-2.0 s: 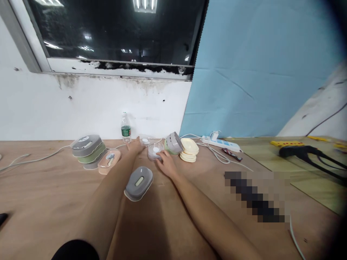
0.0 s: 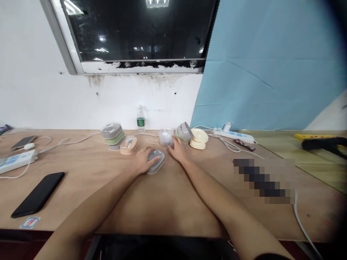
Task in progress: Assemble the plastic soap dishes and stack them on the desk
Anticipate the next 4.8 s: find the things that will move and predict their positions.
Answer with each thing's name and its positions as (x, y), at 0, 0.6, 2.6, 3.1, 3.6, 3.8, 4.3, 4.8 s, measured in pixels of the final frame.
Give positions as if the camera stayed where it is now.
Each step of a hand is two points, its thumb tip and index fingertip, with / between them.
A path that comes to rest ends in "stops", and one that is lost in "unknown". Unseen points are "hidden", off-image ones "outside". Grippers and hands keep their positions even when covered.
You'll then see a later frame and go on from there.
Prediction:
gray soap dish body: (156, 160) (151, 149) (155, 156) (155, 157) (154, 153) (151, 147) (166, 128) (190, 128)
cream soap dish tray: hidden hidden (226, 142) (205, 128) (199, 133) stops
left hand: (158, 157)/(156, 150) (149, 152)/(147, 148) (154, 164)/(154, 157) (154, 165)/(154, 158) (154, 161)/(154, 154) (147, 152)/(149, 146) (152, 157)/(150, 147) (139, 153)/(136, 146)
right hand: (169, 146)/(171, 136) (160, 151)/(160, 143) (226, 141)/(231, 139) (202, 136)/(201, 132) (198, 137)/(197, 134) (172, 150)/(171, 146) (173, 145)/(171, 142) (197, 134)/(195, 132)

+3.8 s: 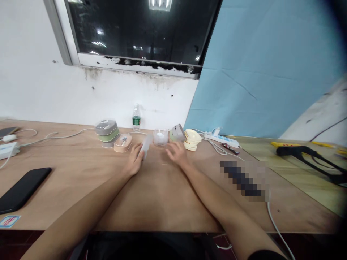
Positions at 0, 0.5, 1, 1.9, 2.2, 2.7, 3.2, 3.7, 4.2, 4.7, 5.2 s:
gray soap dish body: (146, 146) (162, 127) (184, 130) (180, 130) stops
pink soap dish body: (123, 143) (123, 143) (126, 142) (131, 146) (141, 154) (144, 160) (145, 157) (142, 154) (133, 140) (136, 141) (146, 147)
clear plastic lid: (124, 139) (124, 139) (127, 139) (131, 143) (141, 149) (145, 150) (163, 153) (162, 156) (154, 149) (158, 133) (160, 132)
left hand: (142, 150)/(144, 145) (146, 156)/(145, 146) (133, 151)/(131, 144) (136, 152)/(133, 145) (140, 152)/(137, 152) (145, 158)/(143, 146) (149, 166)/(149, 152) (146, 160)/(142, 153) (135, 146)/(132, 142) (138, 149)/(135, 143) (141, 151)/(143, 144)
right hand: (166, 149)/(166, 145) (168, 145)/(165, 141) (190, 135)/(189, 134) (200, 138)/(199, 137) (178, 143)/(177, 141) (153, 157)/(156, 144) (169, 145)/(169, 144) (174, 152)/(170, 149) (161, 153)/(159, 151) (161, 134)/(161, 132) (144, 164)/(147, 157)

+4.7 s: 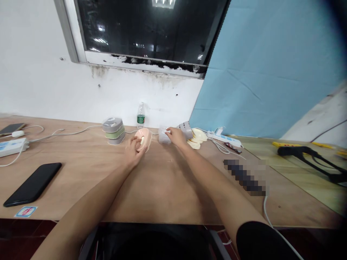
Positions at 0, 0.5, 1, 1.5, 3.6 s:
pink soap dish body: (143, 139) (152, 145) (151, 144) (141, 139) (158, 156)
cream soap dish tray: hidden hidden (157, 146) (160, 141) (202, 153)
left hand: (146, 147)/(142, 141) (148, 149)/(149, 142) (150, 151)/(152, 144) (140, 143)/(142, 140) (149, 148)/(147, 146)
right hand: (166, 133)/(166, 131) (150, 161)/(153, 155) (153, 156)/(153, 157) (170, 152)/(168, 153) (162, 163)/(162, 159)

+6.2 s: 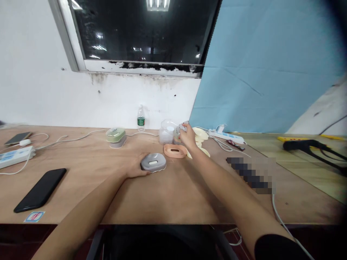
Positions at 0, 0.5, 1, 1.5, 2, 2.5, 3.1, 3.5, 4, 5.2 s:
gray soap dish body: (153, 162) (154, 162) (153, 161) (153, 156) (152, 155) (146, 147) (144, 149) (144, 152) (152, 156) (173, 149)
cream soap dish tray: (158, 170) (155, 170) (153, 169) (154, 165) (154, 160) (155, 156) (205, 147) (199, 151) (208, 152) (208, 152)
left hand: (150, 173)/(150, 153) (150, 173)/(151, 154) (150, 172)/(150, 153) (148, 158)/(148, 153) (145, 154)/(144, 160) (139, 146)/(141, 155) (134, 145)/(139, 151) (135, 146)/(140, 153) unknown
right hand: (182, 131)/(182, 125) (170, 125)/(170, 128) (165, 130)/(165, 130) (168, 157)/(163, 153) (165, 157)/(166, 157) (167, 154)/(168, 156) (214, 144)/(215, 144) (208, 144)/(207, 144) (164, 158)/(163, 148) (186, 149)/(182, 145)

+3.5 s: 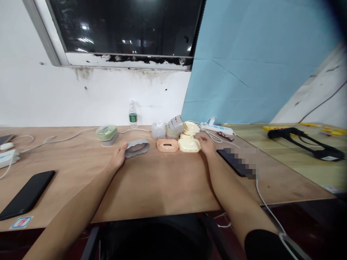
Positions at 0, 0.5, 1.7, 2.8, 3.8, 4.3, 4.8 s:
gray soap dish body: (137, 148) (145, 152) (166, 143) stops
green soap dish body: (107, 134) (107, 134) (110, 132) (148, 157) (149, 163) stops
clear plastic lid: (106, 130) (106, 130) (110, 128) (148, 152) (193, 133) (181, 121) (160, 123)
right hand: (199, 137)/(199, 137) (157, 153)/(155, 143) (178, 143)/(174, 140) (174, 140)/(173, 138) (206, 131)/(205, 133) (192, 124)/(195, 116) (169, 118)/(173, 114)

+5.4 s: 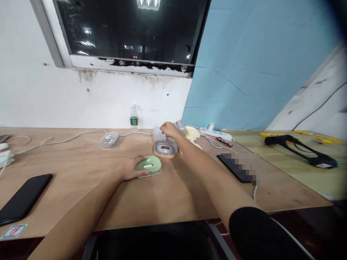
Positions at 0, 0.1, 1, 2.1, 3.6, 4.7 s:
green soap dish body: (149, 166) (148, 166) (148, 155) (147, 160) (168, 143) (164, 145)
cream soap dish tray: (153, 175) (153, 174) hidden (197, 140) (195, 148) (195, 148)
left hand: (147, 173)/(147, 160) (147, 173)/(147, 160) (146, 163)/(146, 156) (146, 169)/(144, 156) (143, 160)/(143, 155) (120, 144)/(112, 136)
right hand: (160, 128)/(161, 129) (160, 129)/(160, 130) (165, 156)/(161, 152) (206, 143)/(205, 143) (180, 144)/(181, 150) (168, 149)/(168, 141)

